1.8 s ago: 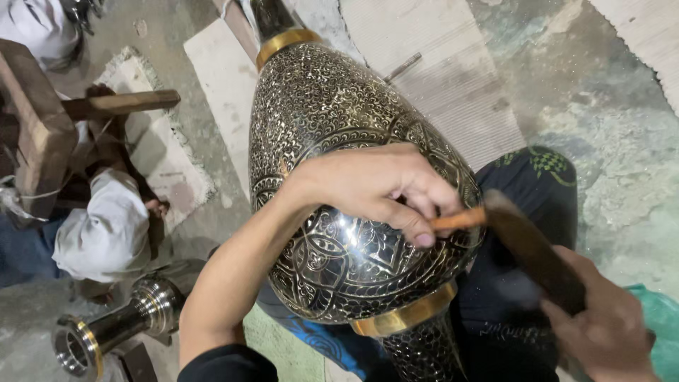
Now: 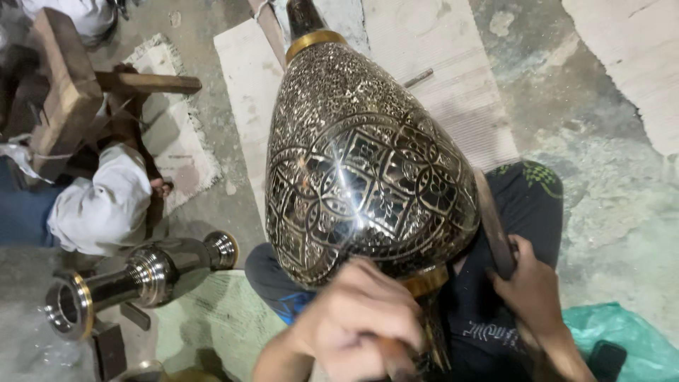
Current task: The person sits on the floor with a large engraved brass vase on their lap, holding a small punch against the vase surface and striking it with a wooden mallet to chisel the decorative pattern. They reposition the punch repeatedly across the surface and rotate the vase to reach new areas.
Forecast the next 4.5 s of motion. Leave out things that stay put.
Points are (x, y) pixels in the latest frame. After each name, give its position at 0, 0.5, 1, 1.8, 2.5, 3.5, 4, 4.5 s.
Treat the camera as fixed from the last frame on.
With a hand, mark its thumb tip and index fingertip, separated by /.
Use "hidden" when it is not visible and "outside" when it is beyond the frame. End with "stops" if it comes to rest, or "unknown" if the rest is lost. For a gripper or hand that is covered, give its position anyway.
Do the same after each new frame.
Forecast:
small orange-handled punch: (395, 358) hidden hidden (257, 199) hidden (322, 164) (359, 168) (369, 184)
dark wooden mallet stick: (496, 236) (505, 226) (501, 221) (515, 237) (510, 241) (507, 269) (522, 189) (516, 147)
right hand: (491, 270)/(513, 237) (491, 248)/(517, 219) (487, 250)/(514, 222) (500, 177)/(499, 161) (498, 138)/(480, 134) (491, 253)/(515, 228) (528, 236)/(540, 208) (595, 165)/(581, 135)

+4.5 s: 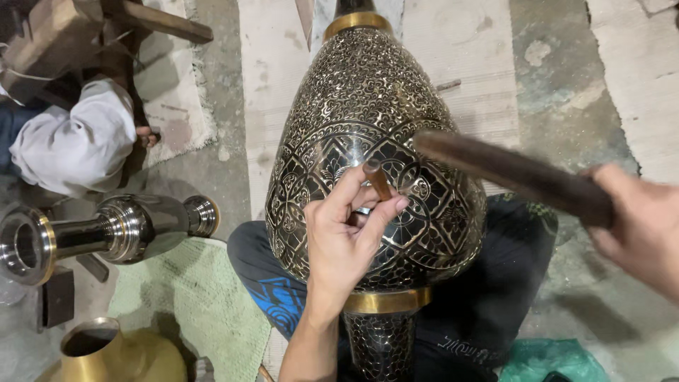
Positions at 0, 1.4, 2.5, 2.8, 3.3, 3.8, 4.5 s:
small orange-handled punch: (380, 185) (383, 194) (383, 193) (385, 195) (385, 190) (406, 177) (405, 177)
dark wooden mallet stick: (520, 177) (516, 150) (495, 153) (495, 161) (525, 109) (527, 171) (527, 183)
left hand: (397, 199)/(385, 168) (403, 207)/(380, 173) (403, 204)/(381, 168) (405, 204)/(383, 180) (405, 207)/(384, 171) (415, 203)/(405, 151) (416, 203)/(409, 154)
right hand: (589, 210)/(585, 180) (591, 161)/(583, 120) (590, 172)/(561, 126) (592, 167)/(568, 122) (610, 169)/(586, 137) (603, 214)/(585, 177) (596, 213)/(580, 181)

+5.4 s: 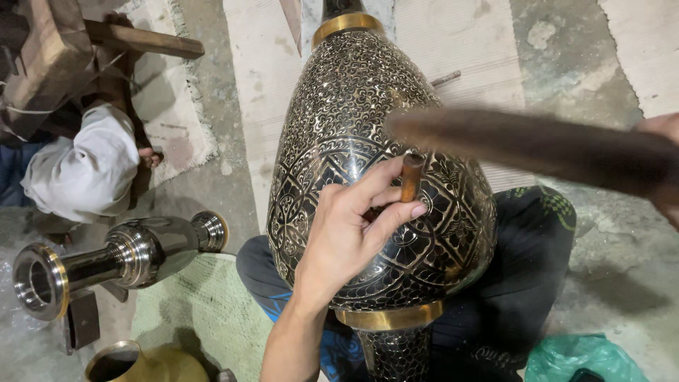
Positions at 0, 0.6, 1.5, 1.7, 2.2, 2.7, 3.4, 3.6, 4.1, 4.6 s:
small orange-handled punch: (410, 181) (412, 180) (416, 185) (445, 207) (439, 208) (438, 204) (442, 205) stops
dark wooden mallet stick: (541, 146) (587, 95) (550, 183) (537, 212) (625, 233) (522, 234) (617, 197) (618, 197) (602, 214) (555, 221)
left hand: (421, 208)/(411, 158) (423, 206)/(409, 156) (426, 214)/(423, 166) (445, 234)/(464, 191) (428, 237)/(454, 199) (430, 235)/(457, 187) (433, 236)/(457, 186) (437, 235)/(458, 185) (435, 232)/(457, 184) (440, 232)/(464, 188)
right hand: (607, 193)/(598, 164) (605, 193)/(598, 167) (601, 219)/(599, 194) (573, 251)/(575, 226) (558, 267)/(571, 266) (555, 273)/(566, 251) (570, 261)/(575, 260) (573, 264)/(576, 259) (566, 251)/(567, 264) (569, 261)/(580, 256)

